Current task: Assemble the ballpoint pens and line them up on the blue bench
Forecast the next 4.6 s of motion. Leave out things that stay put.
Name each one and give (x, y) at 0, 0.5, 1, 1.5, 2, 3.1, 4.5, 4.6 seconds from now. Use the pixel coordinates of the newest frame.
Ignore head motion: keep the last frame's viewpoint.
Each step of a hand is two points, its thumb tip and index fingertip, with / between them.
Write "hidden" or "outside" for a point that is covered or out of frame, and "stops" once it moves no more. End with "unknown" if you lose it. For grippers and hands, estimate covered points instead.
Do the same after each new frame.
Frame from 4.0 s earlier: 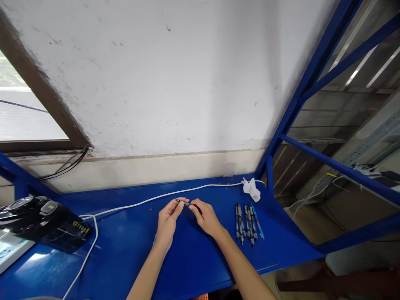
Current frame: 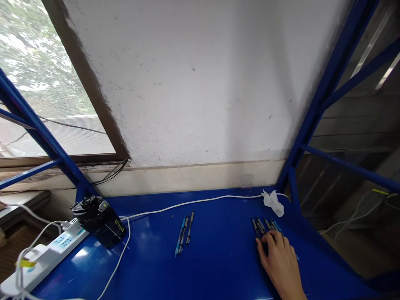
black and grey ballpoint pen: (258, 234) (230, 203) (213, 203) (210, 203) (206, 205) (206, 205) (196, 202) (196, 201)
right hand: (257, 239)/(262, 241) (236, 210)/(235, 205) (215, 206)/(212, 210) (213, 208)/(207, 209) (214, 209)/(210, 213) (214, 211)/(213, 212) stops

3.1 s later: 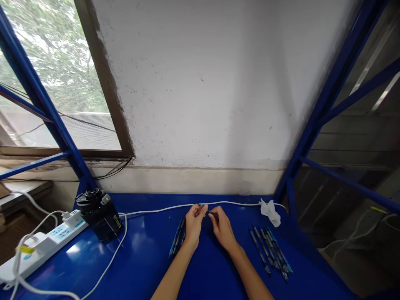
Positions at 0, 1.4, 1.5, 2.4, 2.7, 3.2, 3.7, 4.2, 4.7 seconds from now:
black and grey ballpoint pen: (204, 208) (194, 204) (194, 203) (192, 203) (193, 203) (193, 204) (208, 208) stops
left hand: (207, 206)/(204, 212) (190, 201)/(192, 201) (191, 201)/(192, 201) (194, 202)/(193, 199) (196, 202)/(196, 201) (195, 202)/(193, 200) (210, 208)/(208, 207) (209, 207)/(209, 205) (208, 207)/(208, 204)

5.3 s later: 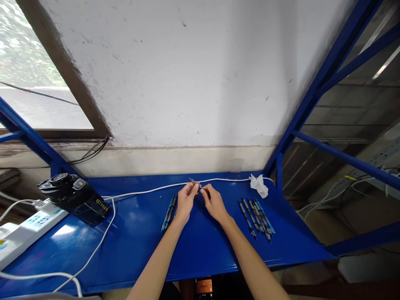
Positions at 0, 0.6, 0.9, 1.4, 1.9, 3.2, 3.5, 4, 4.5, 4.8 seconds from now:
black and grey ballpoint pen: (199, 186) (198, 186) (197, 186) (196, 186) (196, 186) (193, 186) (193, 186) (182, 203) (185, 197) (185, 197)
left hand: (199, 185)/(200, 183) (197, 184)/(199, 183) (196, 184)/(197, 182) (192, 183)/(194, 181) (192, 183)/(193, 182) (192, 182)/(195, 178) (193, 182)/(195, 178) (193, 193)/(191, 190) (185, 195)/(189, 187) (188, 186)/(191, 180)
right hand: (202, 190)/(201, 193) (203, 190)/(200, 194) (202, 191)/(200, 195) (200, 191)/(199, 191) (200, 190)/(199, 196) (191, 206)/(185, 203) (191, 206)/(186, 204) (182, 222)/(181, 216) (203, 199)/(201, 196) (236, 213)/(241, 211)

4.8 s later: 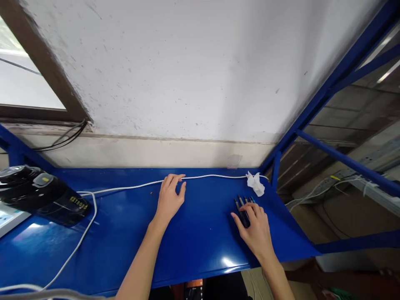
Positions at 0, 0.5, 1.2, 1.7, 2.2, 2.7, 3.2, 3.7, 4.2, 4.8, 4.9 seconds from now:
black and grey ballpoint pen: (241, 215) (241, 215) (237, 207) (199, 182) (198, 186) (197, 185) (196, 184) (190, 185) (188, 184) (179, 180) (175, 179)
left hand: (183, 183)/(187, 177) (180, 179)/(180, 180) (164, 175)/(163, 175) (182, 178)/(179, 175) (190, 181)/(189, 172) (194, 182)/(197, 179) (195, 181)/(194, 176) (191, 180)/(187, 185) (189, 180)/(187, 185) (177, 175)/(178, 179) (173, 175)/(174, 178)
right hand: (234, 213)/(239, 211) (240, 216)/(242, 216) (238, 210)/(235, 202) (198, 183)/(198, 181) (198, 186)/(198, 184) (198, 189)/(194, 190) (197, 188)/(194, 186) (195, 189)/(192, 188) (195, 188)/(193, 188) (199, 186)/(195, 185) (199, 185)/(195, 184)

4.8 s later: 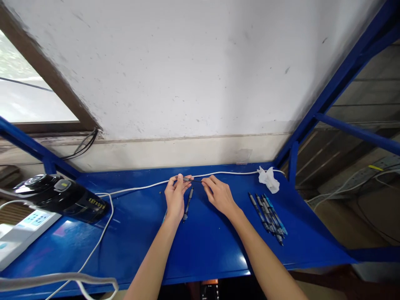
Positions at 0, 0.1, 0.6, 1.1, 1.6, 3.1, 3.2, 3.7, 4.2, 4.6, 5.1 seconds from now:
black and grey ballpoint pen: (186, 179) (182, 178) (179, 178) (188, 178) (197, 182) (199, 184) (199, 183) (199, 181) (200, 184) (198, 184) (187, 187)
left hand: (181, 175)/(182, 178) (177, 174)/(179, 177) (171, 174)/(174, 178) (184, 175)/(187, 175) (195, 179)/(199, 177) (194, 179)/(195, 177) (194, 179)/(194, 174) (195, 180)/(196, 175) (194, 180)/(196, 173) (193, 179)/(196, 178) (185, 176)/(189, 171)
right hand: (204, 184)/(201, 183) (205, 184)/(201, 183) (205, 184)/(201, 182) (205, 184)/(201, 182) (203, 187)/(199, 184) (202, 187)/(201, 190) (202, 186)/(200, 192) (202, 186)/(200, 187) (202, 183)/(200, 192) (199, 186)/(201, 191) (188, 216)/(181, 199)

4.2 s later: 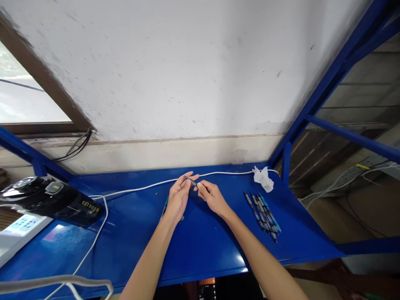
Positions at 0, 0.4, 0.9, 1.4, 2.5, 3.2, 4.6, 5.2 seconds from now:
black and grey ballpoint pen: (196, 184) (194, 185) (183, 188) (186, 189) (193, 204) hidden hidden hidden
black and grey ballpoint pen: (254, 211) (254, 211) (254, 211) (254, 211) hidden (238, 189) (200, 186) (196, 184)
left hand: (190, 180)/(192, 174) (189, 180)/(192, 179) (181, 176)/(186, 172) (184, 177)/(190, 174) (181, 177)/(183, 175) (199, 191)/(197, 200) (195, 182)/(195, 178) (196, 181)/(193, 187)
right hand: (198, 184)/(196, 192) (195, 186)/(197, 192) (184, 216)/(177, 199) (185, 212)/(178, 206) (224, 209)/(223, 202) (240, 196)/(239, 195) (203, 191)/(198, 190) (204, 190)/(202, 189)

